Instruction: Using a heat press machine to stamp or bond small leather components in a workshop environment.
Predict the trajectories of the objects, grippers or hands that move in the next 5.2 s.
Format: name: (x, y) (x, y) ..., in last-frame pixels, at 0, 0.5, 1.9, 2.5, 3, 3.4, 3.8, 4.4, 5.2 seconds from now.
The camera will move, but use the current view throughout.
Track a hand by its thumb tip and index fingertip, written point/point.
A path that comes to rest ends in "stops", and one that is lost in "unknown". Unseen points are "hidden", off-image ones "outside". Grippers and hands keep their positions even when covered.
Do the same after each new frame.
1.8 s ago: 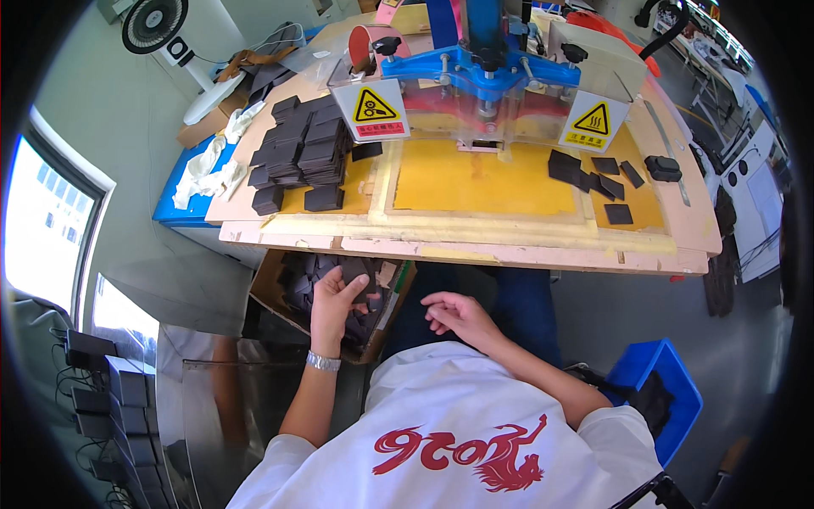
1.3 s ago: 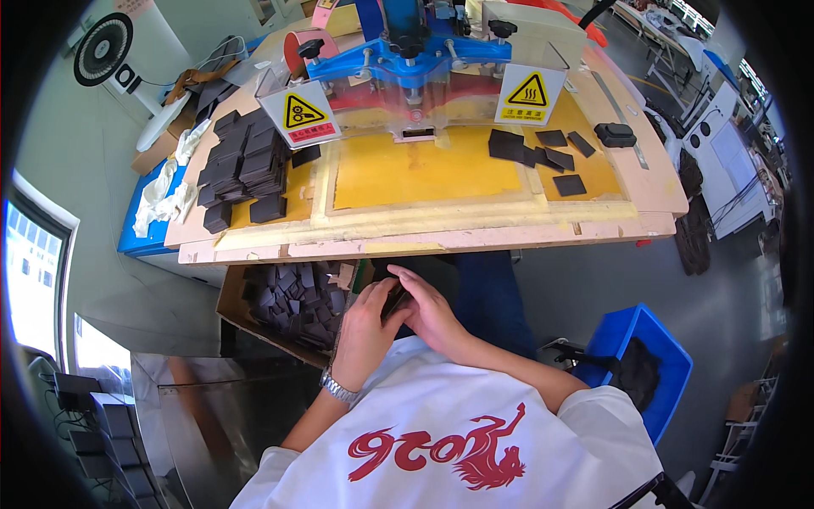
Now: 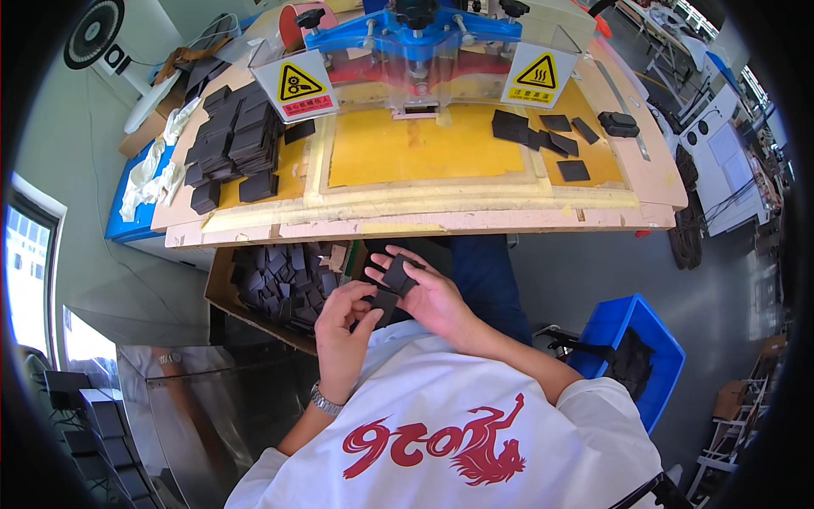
stack of dark leather pieces: (392, 288) (390, 287) (392, 298) (389, 301) (390, 300) (390, 300) (399, 298) (398, 279) (409, 286)
left hand: (377, 313)/(372, 289) (384, 295)/(377, 275) (386, 303)/(385, 279) (369, 294)/(368, 284) (384, 304)/(379, 297) (389, 304)/(385, 302) (386, 303)/(384, 296) (378, 280)/(381, 252) (403, 300)/(401, 262)
right hand: (407, 263)/(386, 250) (403, 265)/(373, 263) (398, 282)/(373, 280) (399, 287)/(382, 293) (400, 289)/(393, 288) (401, 284)/(383, 282) (405, 277)/(385, 286) (403, 267)/(385, 260) (417, 255)/(396, 281)

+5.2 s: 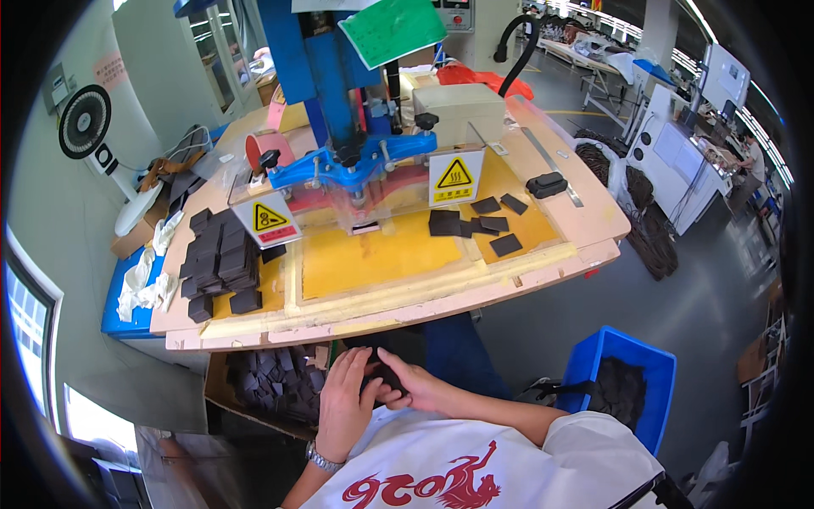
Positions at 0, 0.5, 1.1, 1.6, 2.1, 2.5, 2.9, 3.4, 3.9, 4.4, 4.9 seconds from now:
stack of dark leather pieces: (382, 374) (372, 308) (360, 268) (353, 295) (355, 312) (362, 306) (339, 283) (311, 283) (319, 287) (338, 282) (340, 277)
dark leather rectangle: (365, 227) (365, 227) (365, 227) (365, 227) (365, 227) (365, 227) (365, 227) (361, 226) (452, 211) stops
left hand: (377, 386)/(369, 355) (365, 327)/(354, 311) (356, 289)/(351, 256) (360, 314)/(352, 277) (371, 317)/(368, 278) (384, 315)/(369, 277) (356, 290)/(351, 267) (322, 267)/(330, 268) (328, 274)/(328, 283) (341, 258)/(354, 277) (361, 282)/(373, 276)
right hand: (385, 347)/(371, 372) (368, 320)/(359, 302) (361, 276)/(362, 264) (350, 300)/(346, 271) (357, 303)/(355, 279) (375, 291)/(370, 272) (389, 242)/(385, 240) (376, 220)/(380, 225) (441, 213)/(442, 217) (359, 283)/(364, 279) (390, 279)/(382, 272)

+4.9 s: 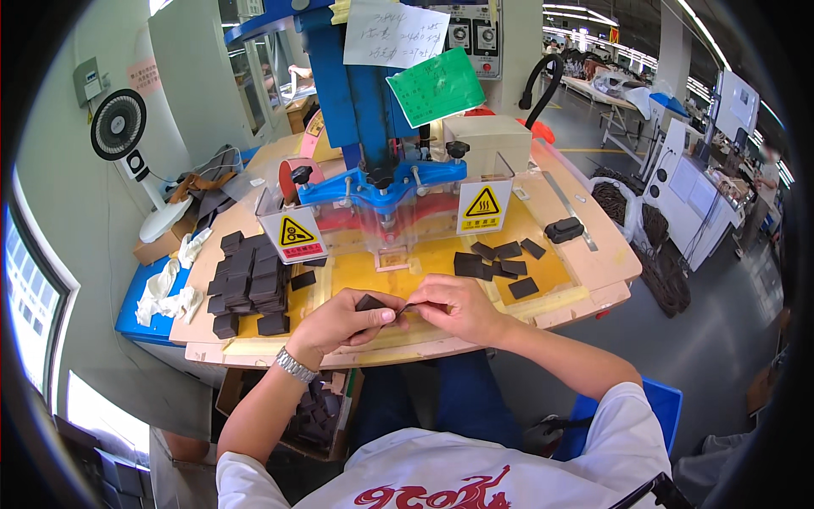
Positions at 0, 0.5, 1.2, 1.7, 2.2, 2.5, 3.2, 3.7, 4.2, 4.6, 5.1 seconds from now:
stack of dark leather pieces: (373, 305) (382, 306) (383, 289) (366, 288) hidden hidden hidden hidden (378, 295) (354, 314) (353, 320)
dark leather rectangle: (404, 307) (395, 295) (395, 278) (398, 256) stops
left hand: (393, 312)/(404, 306) (395, 313)/(391, 295) (396, 293)/(391, 272) (360, 287)/(366, 278) (372, 285)/(379, 263) (373, 286)/(380, 263) (376, 281)/(380, 255) (377, 281)/(379, 257) (375, 292)/(379, 270) (371, 301)/(372, 293) (371, 310)/(370, 303)
right hand: (420, 310)/(413, 304) (421, 304)/(411, 283) (412, 304)/(405, 275) (405, 278)/(412, 252) (406, 287)/(409, 253) (419, 296)/(420, 261) (405, 287)/(409, 258) (402, 278)/(409, 252) (414, 303)/(413, 281) (417, 321)/(412, 305) (414, 320)/(410, 306)

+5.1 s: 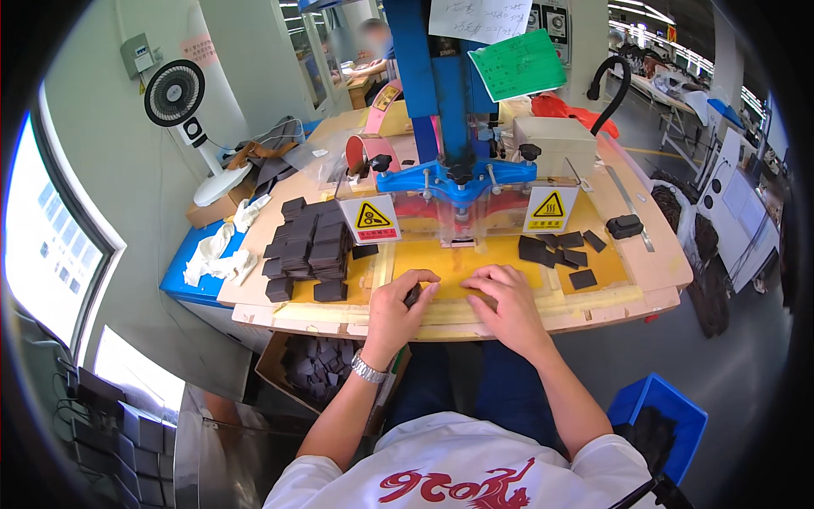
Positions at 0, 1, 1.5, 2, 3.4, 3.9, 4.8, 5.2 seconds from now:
stack of dark leather pieces: (412, 295) (384, 281) (388, 281) (384, 300) (468, 294) (426, 280) (407, 268) (409, 270)
dark leather rectangle: (365, 251) (369, 247) (379, 264) (389, 282) hidden hidden hidden hidden
left hand: (432, 286)/(431, 280) (382, 276)/(382, 253) (389, 274)/(386, 250) (383, 291)/(384, 268) (474, 304)/(476, 267) (441, 278)/(446, 265) (417, 262)/(424, 251) (423, 266)/(427, 250)

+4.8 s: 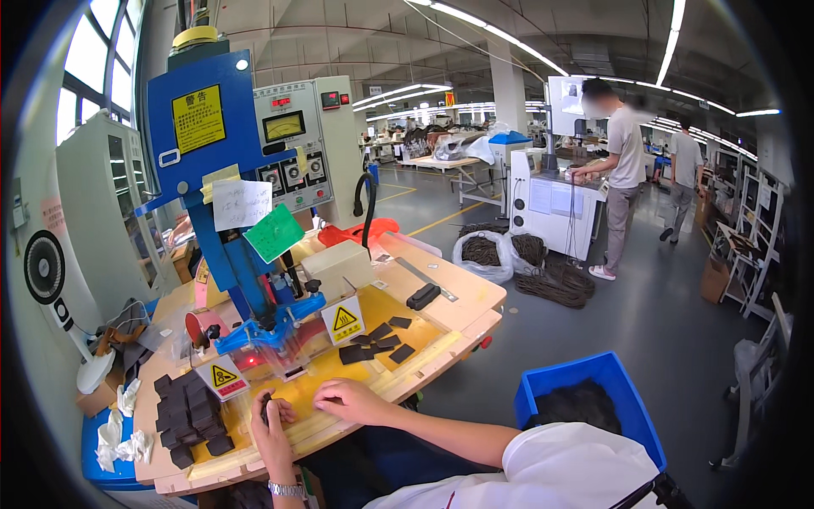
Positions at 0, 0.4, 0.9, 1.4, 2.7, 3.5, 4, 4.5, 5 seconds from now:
stack of dark leather pieces: (266, 408) (268, 409) (272, 414) (271, 419) (282, 417) stops
left hand: (270, 401)/(272, 391) (276, 402)/(275, 390) (282, 408)/(279, 396) (280, 413)/(278, 402) (293, 415)/(287, 405) stops
right hand: (319, 406)/(320, 404) (318, 405)/(319, 403) (320, 411)/(321, 408) (315, 416)/(316, 414) (324, 416)/(322, 412) (323, 416)/(321, 412) (325, 416)/(322, 412) (320, 420)/(305, 395) (323, 417)/(315, 397)

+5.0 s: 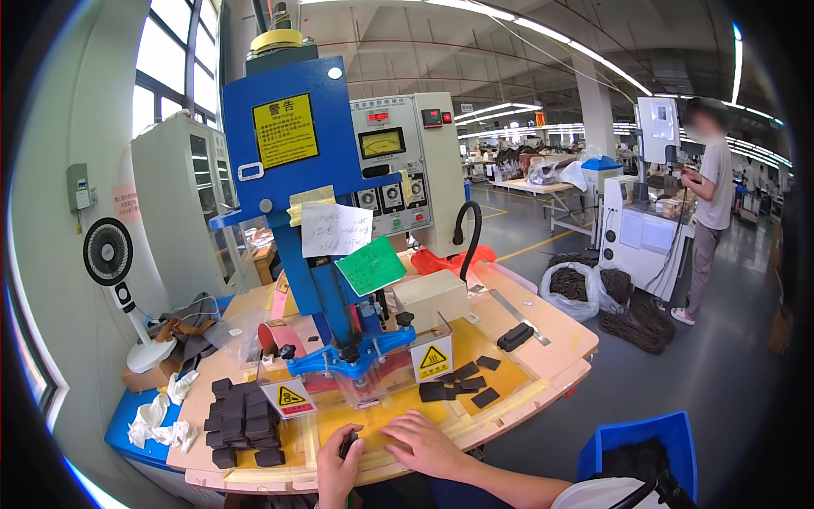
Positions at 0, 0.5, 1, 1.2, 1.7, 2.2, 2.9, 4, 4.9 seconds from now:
stack of dark leather pieces: (347, 444) (348, 444) (351, 445) (353, 445) (354, 440) (372, 440) (354, 431) hidden hidden
dark leather rectangle: hidden (368, 400) (366, 399) (369, 397) (435, 386) stops
dark leather rectangle: hidden hidden hidden hidden hidden (378, 433) (368, 398) stops
left hand: (359, 444)/(358, 432) (363, 444)/(357, 431) (364, 444)/(356, 430) (367, 445)/(357, 430) (368, 442)/(356, 423) (387, 446)/(375, 423) (356, 430)/(352, 414) (356, 418)/(354, 395) (355, 420)/(353, 396)
right hand: (389, 449)/(384, 428) (402, 432)/(395, 419) (378, 392)/(379, 396) (377, 390)/(382, 394) (460, 383)/(460, 382) (399, 451)/(385, 435) (374, 414)/(378, 392) (384, 412)/(381, 389) (388, 416)/(385, 400)

